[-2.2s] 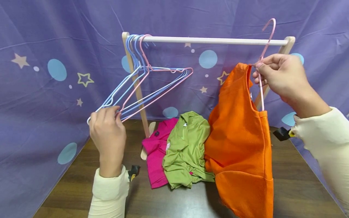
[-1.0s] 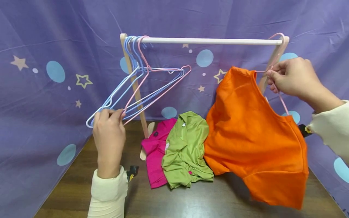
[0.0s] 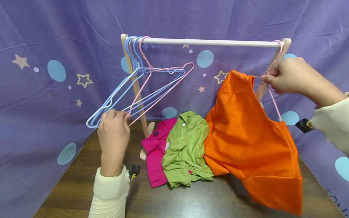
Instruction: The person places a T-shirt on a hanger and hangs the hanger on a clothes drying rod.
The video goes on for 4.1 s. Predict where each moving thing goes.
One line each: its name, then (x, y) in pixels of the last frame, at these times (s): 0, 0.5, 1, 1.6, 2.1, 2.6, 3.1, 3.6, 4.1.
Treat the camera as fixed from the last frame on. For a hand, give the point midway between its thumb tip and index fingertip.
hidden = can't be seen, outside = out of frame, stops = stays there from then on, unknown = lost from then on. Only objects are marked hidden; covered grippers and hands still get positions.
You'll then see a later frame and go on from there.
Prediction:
pink hanger: (154, 85) (154, 80) (162, 75) (173, 90) (175, 105) (174, 108) stops
left hand: (123, 114) (122, 113) (128, 112) (134, 117) (134, 125) stops
right hand: (262, 83) (246, 86) (218, 97) (203, 105) (191, 121) (182, 124) (188, 125) (195, 120) (200, 131)

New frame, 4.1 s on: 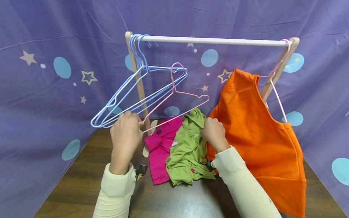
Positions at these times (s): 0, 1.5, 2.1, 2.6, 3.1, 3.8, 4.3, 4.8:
left hand: (136, 124) (135, 124) (135, 125) (129, 129) (133, 129) (134, 127) stops
right hand: (202, 130) (194, 119) (206, 106) (212, 105) (210, 104) (204, 104) (197, 100) (196, 99)

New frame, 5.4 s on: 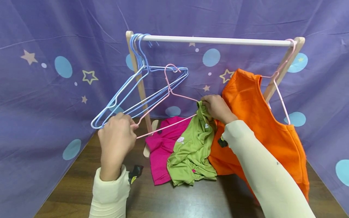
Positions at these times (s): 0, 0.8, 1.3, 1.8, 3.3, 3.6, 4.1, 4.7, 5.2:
pink hanger: (171, 108) (173, 111) (176, 112) (178, 113) (171, 115) (170, 114) (172, 117) (166, 112) (170, 113)
left hand: (130, 127) (131, 126) (131, 127) (136, 127) (145, 120) (145, 121) (145, 122) (140, 119) (143, 120)
right hand: (198, 103) (196, 105) (192, 105) (188, 105) (196, 112) (196, 106) (195, 97) (199, 100) (196, 96)

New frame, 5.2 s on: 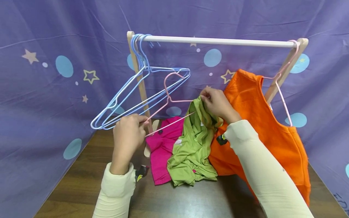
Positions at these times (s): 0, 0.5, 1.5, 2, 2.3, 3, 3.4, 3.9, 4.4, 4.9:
pink hanger: (171, 113) (168, 113) (173, 114) (175, 114) (177, 113) (179, 111) (181, 112) (181, 111) (186, 107) (192, 106)
left hand: (144, 120) (142, 120) (147, 120) (149, 119) (151, 119) (158, 114) (187, 129) (194, 143) (188, 148) (174, 144)
right hand: (197, 97) (195, 100) (187, 104) (183, 104) (179, 103) (182, 99) (184, 99) (184, 100) (188, 96) (195, 94)

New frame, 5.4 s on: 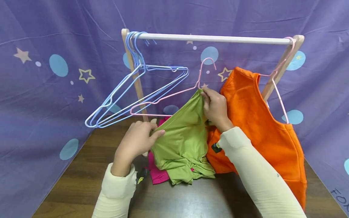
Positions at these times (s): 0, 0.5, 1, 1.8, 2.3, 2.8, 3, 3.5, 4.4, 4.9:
pink hanger: (195, 103) (202, 102) (201, 105) (194, 110) (197, 109) (200, 106) (200, 106) (201, 106) (196, 109) (192, 109)
green T-shirt: (184, 139) (177, 140) (172, 142) (176, 147) (176, 146) (176, 145) (176, 145) (176, 143) (179, 146) (179, 143)
left hand: (156, 135) (144, 121) (135, 116) (153, 123) (155, 121) (145, 122) (144, 120) (144, 118) (151, 121) (151, 116)
right hand: (198, 90) (205, 91) (205, 94) (199, 99) (202, 97) (205, 94) (205, 94) (206, 95) (199, 97) (195, 98)

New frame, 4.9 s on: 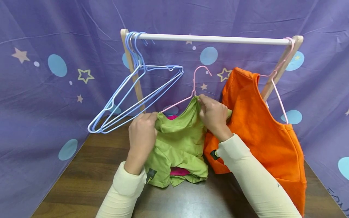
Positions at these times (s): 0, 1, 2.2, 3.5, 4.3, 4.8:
pink hanger: (192, 110) (192, 110) (182, 113) (171, 115) (160, 110) (159, 110)
green T-shirt: (179, 143) (174, 140) (174, 146) (169, 144) (167, 139) (167, 139)
left hand: (150, 117) (145, 115) (153, 114) (152, 114) (143, 111) (142, 111)
right hand: (195, 99) (194, 100) (186, 103) (179, 110) (194, 103) (202, 104)

